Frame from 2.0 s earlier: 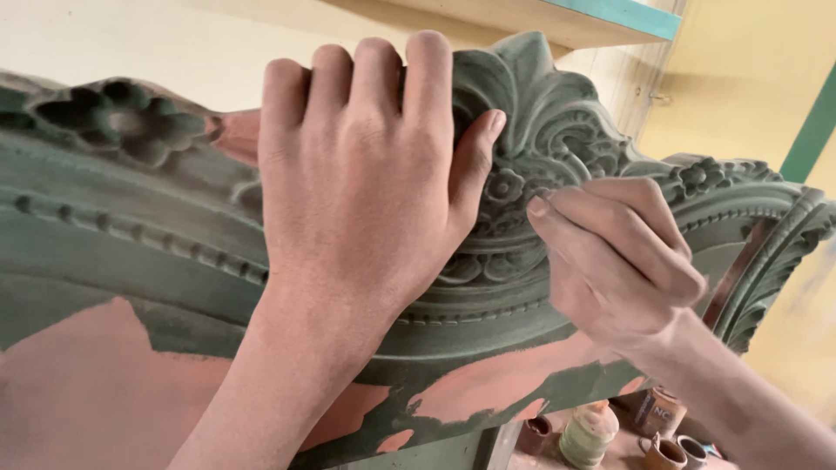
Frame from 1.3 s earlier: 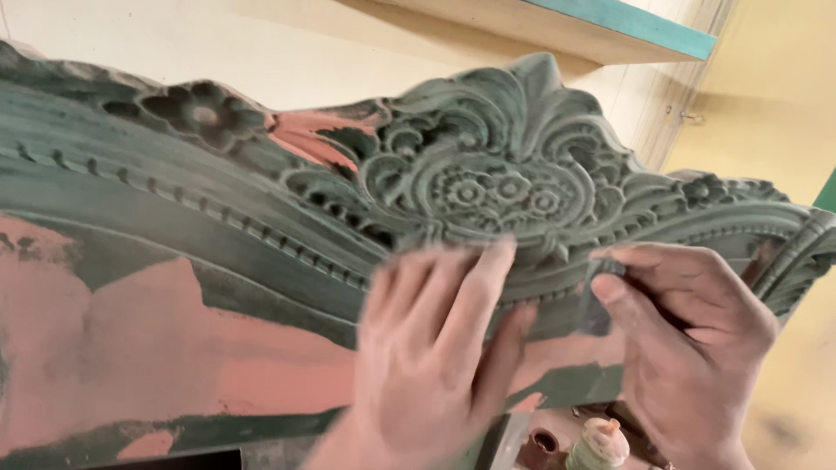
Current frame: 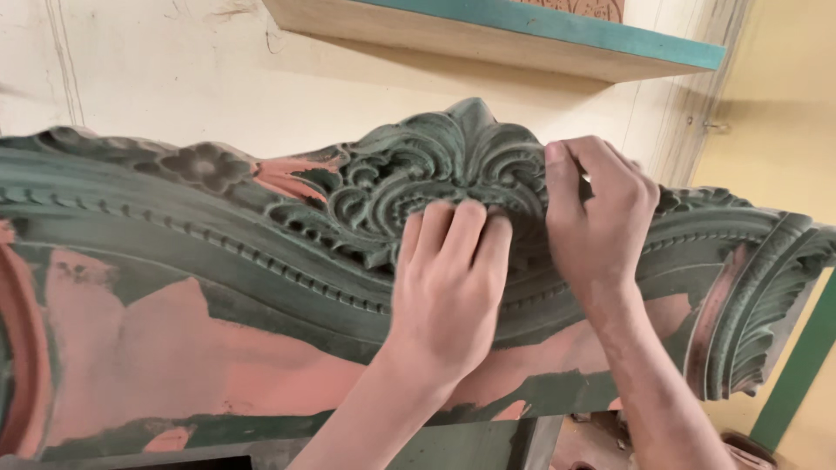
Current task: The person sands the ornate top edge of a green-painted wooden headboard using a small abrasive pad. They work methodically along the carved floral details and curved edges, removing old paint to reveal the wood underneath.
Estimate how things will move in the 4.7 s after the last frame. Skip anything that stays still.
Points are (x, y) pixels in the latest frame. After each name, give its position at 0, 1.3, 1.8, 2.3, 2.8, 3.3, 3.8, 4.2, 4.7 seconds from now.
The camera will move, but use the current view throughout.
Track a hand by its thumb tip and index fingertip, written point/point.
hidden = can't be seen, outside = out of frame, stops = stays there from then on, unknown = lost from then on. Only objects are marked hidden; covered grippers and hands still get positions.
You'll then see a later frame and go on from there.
small gray abrasive pad: hidden hidden hidden (436, 354) (479, 354) (516, 345) hidden hidden hidden
left hand: (488, 258)/(496, 230) (481, 225)/(487, 210) (491, 224)/(493, 216) (442, 359)/(432, 336) (465, 374)/(467, 349) (497, 351)/(492, 330) (370, 100)/(340, 167) (371, 116)/(354, 177) (372, 121)/(357, 181)
right hand: (557, 148)/(558, 150) (545, 170)/(554, 161) (538, 179)/(551, 164) (494, 321)/(490, 280) (497, 387)/(495, 342) (544, 355)/(543, 335) (385, 279)/(413, 212) (336, 282)/(392, 202) (367, 264)/(417, 201)

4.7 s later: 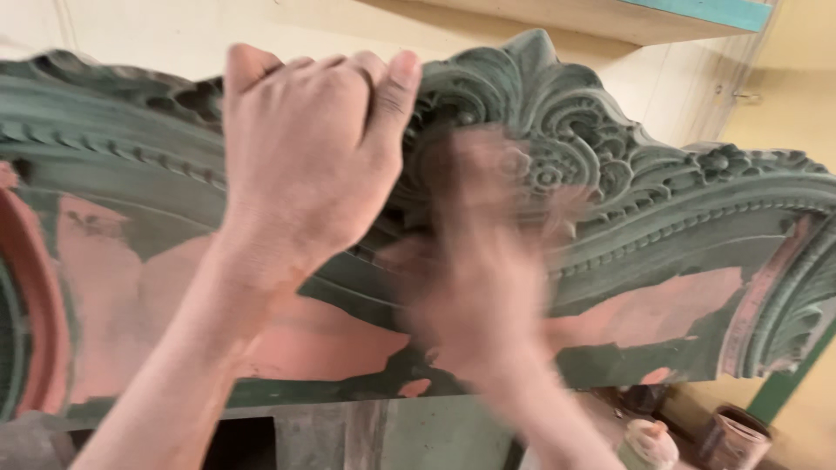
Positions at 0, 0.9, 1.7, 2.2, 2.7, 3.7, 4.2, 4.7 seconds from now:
small gray abrasive pad: hidden hidden hidden outside (486, 12) (540, 40) (453, 124) (464, 254)
left hand: (409, 59)/(383, 138) (394, 64)/(370, 124) (397, 69)/(358, 102) (387, 60)/(366, 110) (398, 63)/(365, 117) (399, 66)/(355, 108) (396, 67)/(358, 103) (391, 73)/(352, 105)
right hand: (388, 235)/(451, 164) (420, 196)/(509, 112) (421, 174)/(513, 81) (412, 147)/(463, 26) (447, 187)/(491, 73) (431, 148)/(529, 63) (395, 248)/(447, 148) (449, 290)/(451, 262)

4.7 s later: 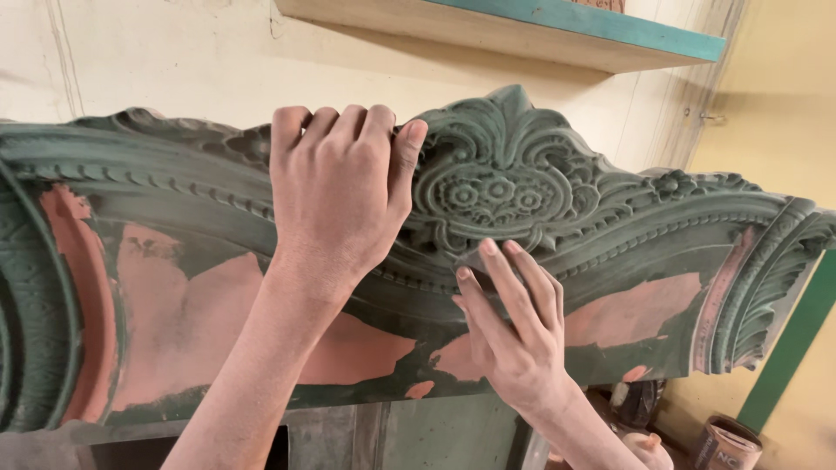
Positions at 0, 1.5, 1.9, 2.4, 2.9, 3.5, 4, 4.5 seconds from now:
small gray abrasive pad: (475, 264) (472, 147) (468, 149) (460, 130) (470, 153) (445, 135) (463, 133) hidden
right hand: (463, 294)/(465, 270) (481, 154)/(480, 132) (480, 150)/(469, 136) (481, 123)/(476, 125) (483, 145)/(474, 142) (458, 129)/(453, 126) (483, 134)/(472, 131) (458, 146)/(450, 145)

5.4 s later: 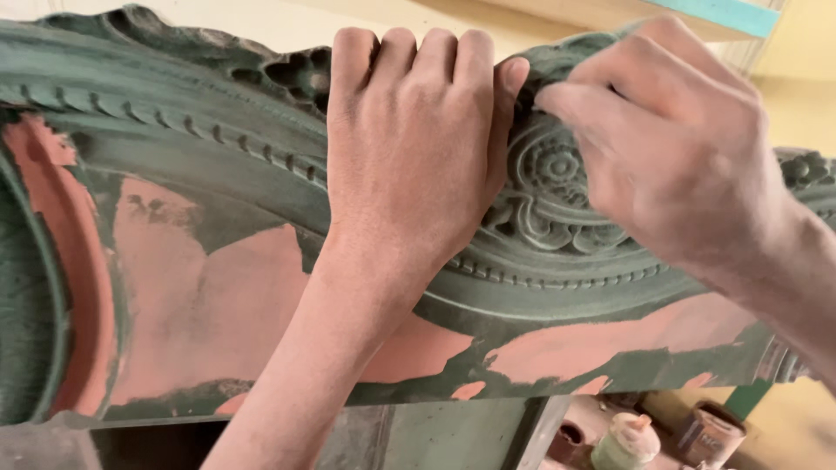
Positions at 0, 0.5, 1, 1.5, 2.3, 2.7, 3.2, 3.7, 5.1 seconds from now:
small gray abrasive pad: hidden (579, 119) (455, 294) (443, 117) (437, 95) (434, 84) hidden hidden hidden
left hand: (506, 58)/(456, 89) (455, 259)/(446, 232) (470, 311)/(457, 284) (426, 141)/(422, 102) (412, 99)/(432, 98) (426, 96)/(426, 86) (425, 111)/(438, 98) (438, 127)/(439, 132) (433, 132)/(456, 127)
right hand: (580, 101)/(565, 102) (577, 134)/(570, 106) (521, 360)/(491, 317) (657, 56)/(632, 43) (627, 34)/(643, 87) (651, 29)/(661, 93) (645, 50)/(650, 98) (636, 62)/(644, 103) (592, 25)/(623, 79)

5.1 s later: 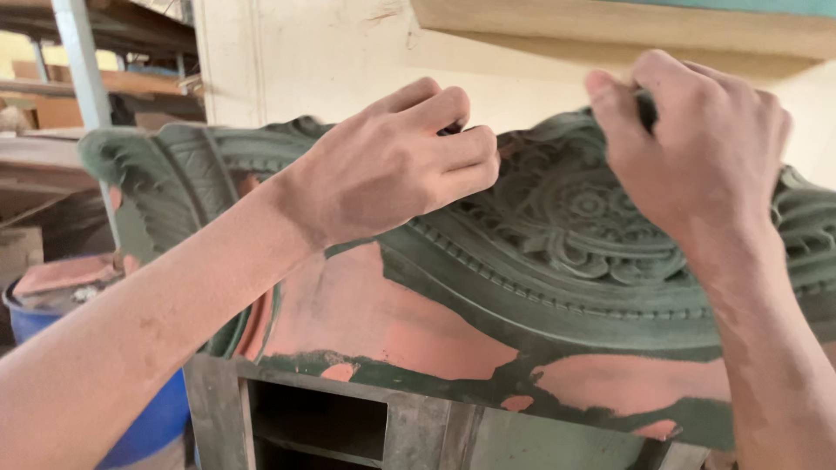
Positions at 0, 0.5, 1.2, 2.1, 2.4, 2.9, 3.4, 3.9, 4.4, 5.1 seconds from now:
small gray abrasive pad: hidden hidden (426, 168) (411, 134) (406, 123) (458, 129) hidden hidden hidden hidden
left hand: (455, 167)/(470, 164) (454, 152)/(462, 154) (420, 165)/(421, 161) (431, 151)/(457, 148) (409, 136)/(403, 131) (455, 135)/(452, 136) (475, 129)/(473, 127) (464, 143)/(470, 139) (496, 125)/(500, 129) (488, 155)/(498, 151)
right hand: (597, 79)/(642, 115) (603, 82)/(628, 108) (600, 87)/(619, 107) (615, 95)/(615, 102) (613, 80)/(614, 102) (619, 95)/(623, 105) (609, 83)/(632, 94) (629, 95)/(636, 103) (628, 94)/(631, 96) (619, 90)/(637, 92)

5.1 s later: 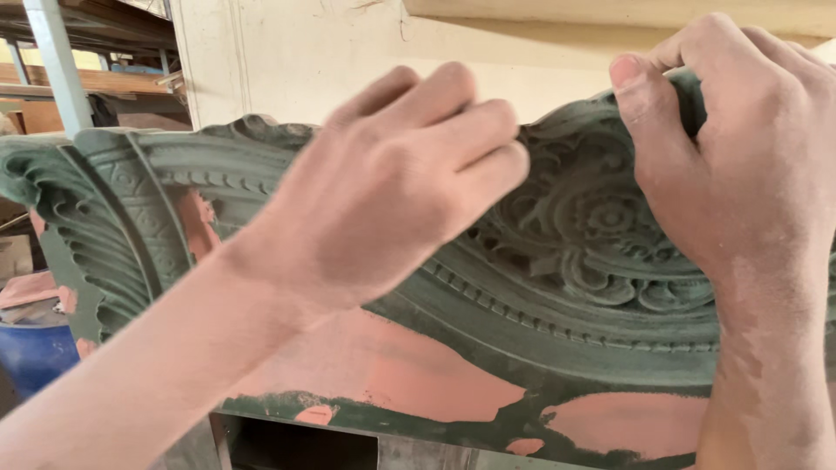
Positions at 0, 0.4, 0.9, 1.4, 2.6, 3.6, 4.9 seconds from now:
small gray abrasive pad: hidden hidden hidden (529, 166) hidden (459, 154) (429, 157)
left hand: (478, 171)/(491, 166) (482, 170)/(499, 163) (486, 142)/(485, 145) (519, 178)/(507, 168) (405, 103)/(396, 141) (387, 106)/(385, 131) (314, 111)/(339, 138)
right hand: (644, 90)/(666, 92) (638, 89)/(671, 100) (659, 90)/(673, 92) (670, 116)/(687, 94) (488, 180)/(476, 168) (476, 155)/(458, 129) (453, 155)/(443, 141)

